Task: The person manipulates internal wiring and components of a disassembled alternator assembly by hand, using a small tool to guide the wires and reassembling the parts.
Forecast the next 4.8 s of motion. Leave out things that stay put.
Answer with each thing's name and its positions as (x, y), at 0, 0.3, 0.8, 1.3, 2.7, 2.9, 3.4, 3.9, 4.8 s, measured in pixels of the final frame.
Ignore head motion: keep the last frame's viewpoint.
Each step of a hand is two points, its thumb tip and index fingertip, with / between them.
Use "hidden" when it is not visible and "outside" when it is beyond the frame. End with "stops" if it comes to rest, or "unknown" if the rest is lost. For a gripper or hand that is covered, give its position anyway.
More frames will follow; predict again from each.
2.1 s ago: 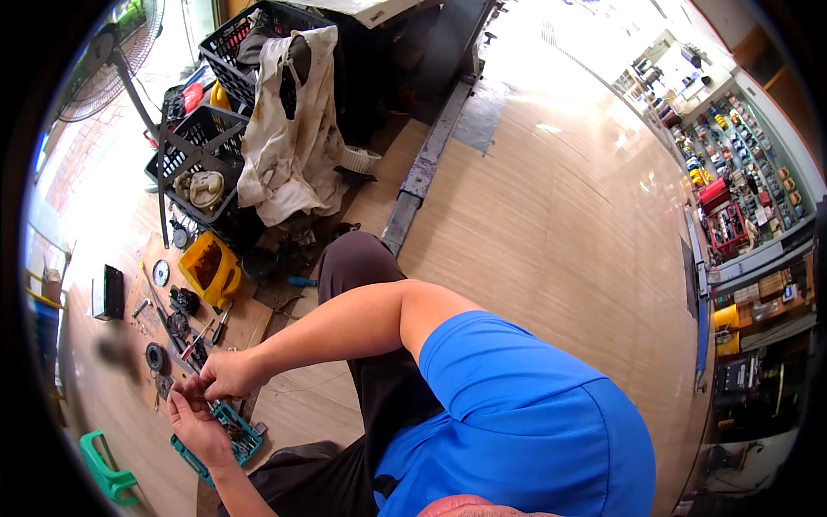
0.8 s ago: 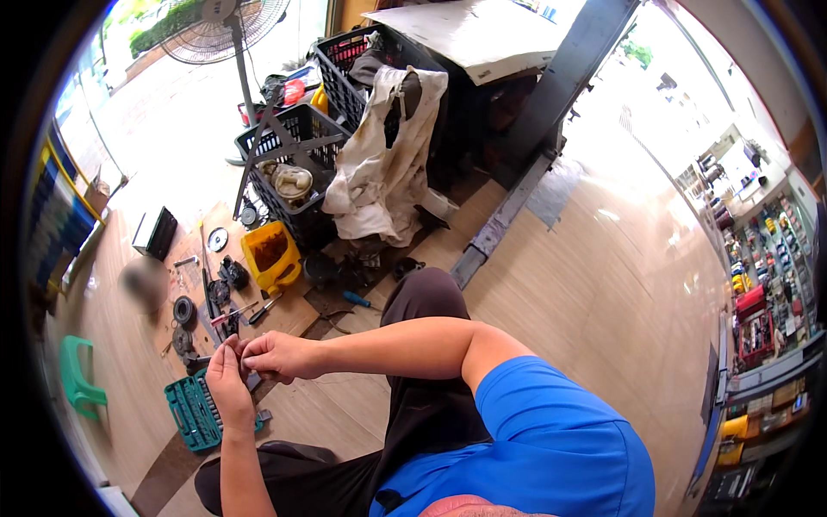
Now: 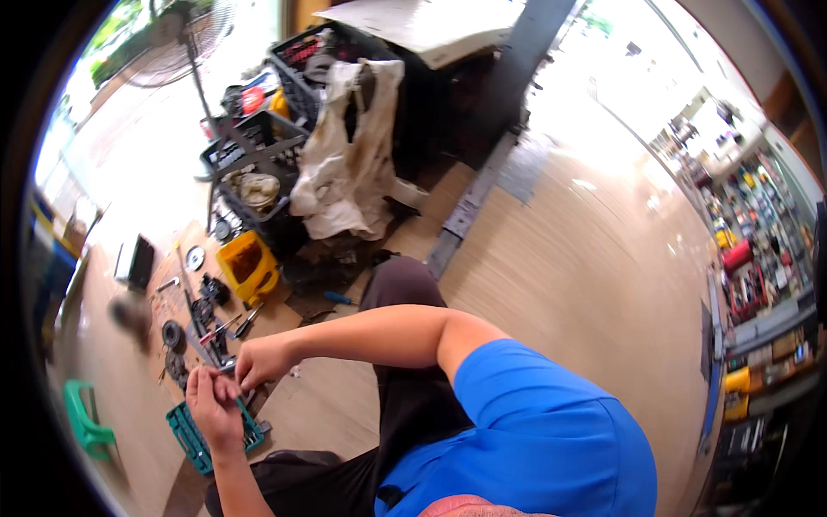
thin copper wire bundle: (245, 371) (253, 373) (218, 364) (208, 374) (208, 372) (211, 376) (238, 381) (245, 371) (241, 379)
left hand: (201, 368)/(213, 375) (252, 375)/(259, 385) (212, 363)/(218, 352) (187, 370)/(196, 365) (187, 368)/(196, 361) (192, 369)/(202, 368) (229, 375)/(239, 384) (241, 370)/(245, 373) (223, 368)/(237, 371)
right hand: (247, 391)/(250, 392) (256, 371)/(264, 365) (228, 374)/(231, 380) (239, 398)/(252, 400) (230, 390)/(243, 394) (243, 406)/(255, 404) (247, 388)/(262, 391) (239, 361)/(249, 369) (250, 387)/(260, 388)

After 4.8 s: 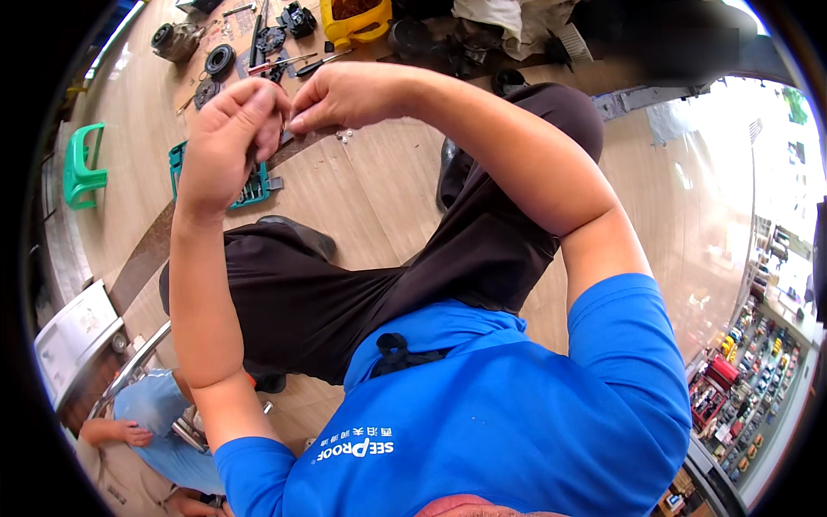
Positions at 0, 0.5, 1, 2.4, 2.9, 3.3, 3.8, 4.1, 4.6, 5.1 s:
thin copper wire bundle: (283, 116) (275, 78) (251, 87) (307, 119) (275, 85) (246, 85) (296, 113) (290, 111) (262, 93) (238, 94)
left hand: (265, 90)/(286, 102) (259, 82)/(285, 71) (220, 82)/(245, 65) (305, 129)/(304, 140) (259, 88)/(281, 74) (216, 82)/(239, 64) (294, 106)/(302, 125) (284, 105)/(290, 116) (244, 81)/(260, 73) (207, 84)/(228, 78)
right hand: (289, 132)/(302, 139) (290, 81)/(287, 103) (275, 126)/(294, 150) (300, 113)/(316, 119) (282, 101)/(277, 119) (270, 129)/(285, 147) (292, 102)/(311, 103) (285, 91)/(299, 98) (264, 124)/(270, 137) (278, 138)/(291, 145)

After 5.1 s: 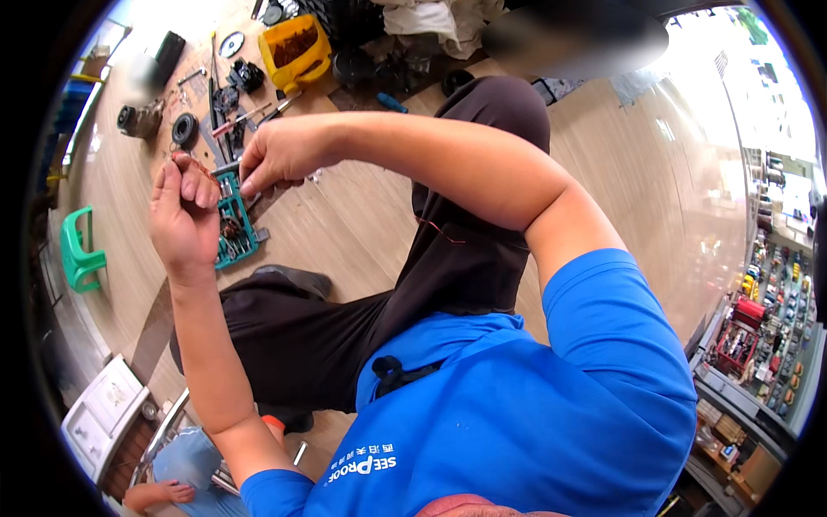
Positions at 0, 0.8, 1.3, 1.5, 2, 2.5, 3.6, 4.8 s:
thin copper wire bundle: (198, 165) (227, 150) (245, 166) (248, 168) (246, 163) (244, 158) hidden (235, 164)
left hand: (169, 164)/(185, 154) (223, 166)/(241, 157) (244, 176)/(254, 177) (240, 172)/(247, 171) (234, 158)/(255, 154) (221, 155)/(244, 175) (220, 168)/(241, 201) (235, 162)/(253, 174)
right hand: (243, 197)/(257, 200) (236, 147)/(218, 144) (254, 171)/(244, 165) (251, 161)/(249, 163) (248, 155)/(248, 144) (233, 152)/(238, 138) (230, 174)/(229, 173) (221, 154)/(232, 156)

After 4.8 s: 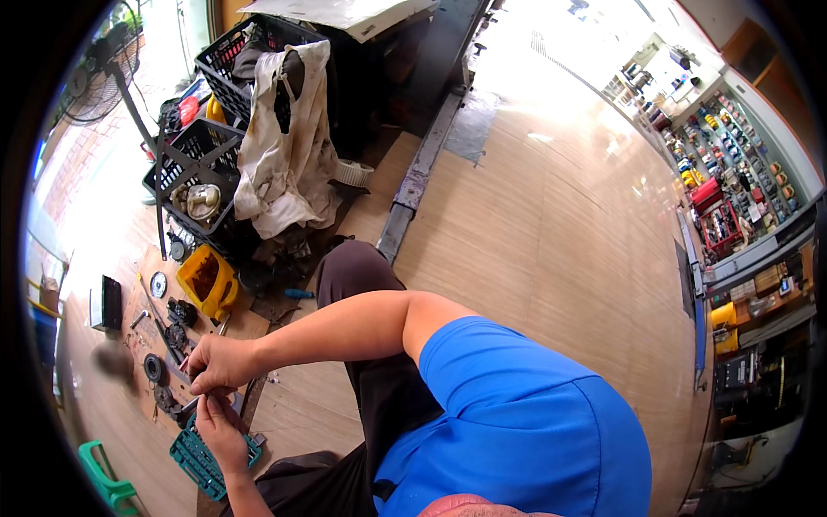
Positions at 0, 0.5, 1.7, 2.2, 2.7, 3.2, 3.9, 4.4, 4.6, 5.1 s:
thin copper wire bundle: (207, 394) hidden (218, 377) (214, 373) (217, 378) (214, 378) (205, 366) (212, 376) stops
left hand: (206, 393)/(222, 397) (204, 393)/(219, 390) (232, 385)/(247, 389) (228, 382)/(242, 392) (224, 386)/(242, 377) (226, 384)/(241, 392) (220, 384)/(230, 386) (220, 386)/(223, 390) (222, 383)/(225, 389) (211, 386)/(231, 377)
right hand: (195, 391)/(202, 391) (191, 391)/(198, 388) (195, 367)/(203, 371) (192, 358)/(202, 365) (197, 370)/(204, 374) (196, 369)/(201, 374) (200, 372)/(210, 377) (198, 364)/(205, 369) stops

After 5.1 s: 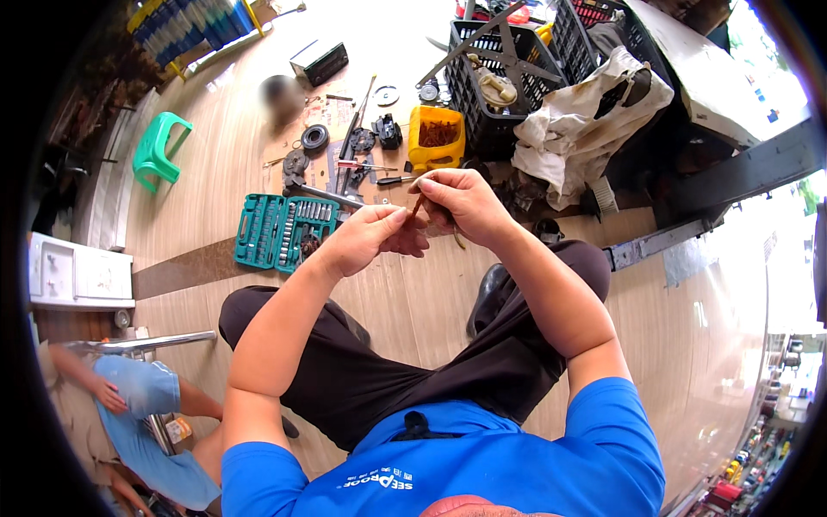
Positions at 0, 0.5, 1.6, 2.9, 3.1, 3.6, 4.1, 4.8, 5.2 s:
thin copper wire bundle: (417, 204) (414, 207) (408, 199) (400, 199) stops
left hand: (404, 211)/(424, 225) (412, 219)/(416, 231) (399, 217)/(399, 221) (389, 207)/(389, 209) (387, 207)/(387, 211) (387, 207)/(387, 212) (394, 209)/(396, 223) stops
right hand: (423, 182)/(413, 195) (410, 198)/(409, 205) (438, 169)/(422, 178) (421, 183)/(419, 187) (422, 179)/(419, 184) (415, 179)/(413, 184) (412, 181)/(409, 186) stops

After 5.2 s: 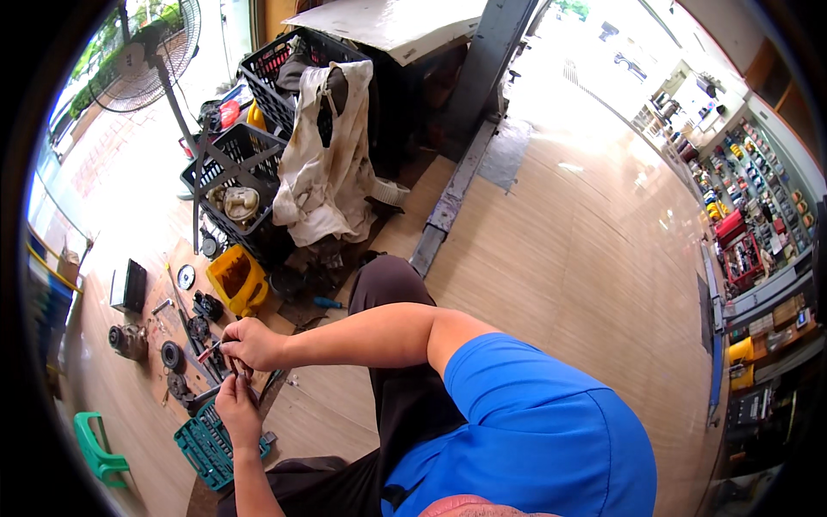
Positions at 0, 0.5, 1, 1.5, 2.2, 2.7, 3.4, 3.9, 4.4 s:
thin copper wire bundle: (233, 366) (231, 369) (231, 368) (230, 374) (228, 362) (230, 370) (231, 375) (210, 384) (217, 385)
left hand: (240, 374)/(250, 381) (236, 379)/(242, 385) (237, 375)/(247, 383) (236, 378)/(249, 385) (247, 383)/(257, 383) (246, 385)/(255, 384) (257, 392)/(262, 389) (230, 382)/(231, 379) (235, 381)/(225, 366)
right hand: (222, 348)/(225, 354) (221, 358)/(227, 362) (221, 354)/(225, 359) (221, 365)/(224, 364) (230, 373)/(238, 374) (235, 380)/(239, 381) (234, 383)/(238, 379) (229, 374)/(237, 392) (235, 375)/(244, 384)

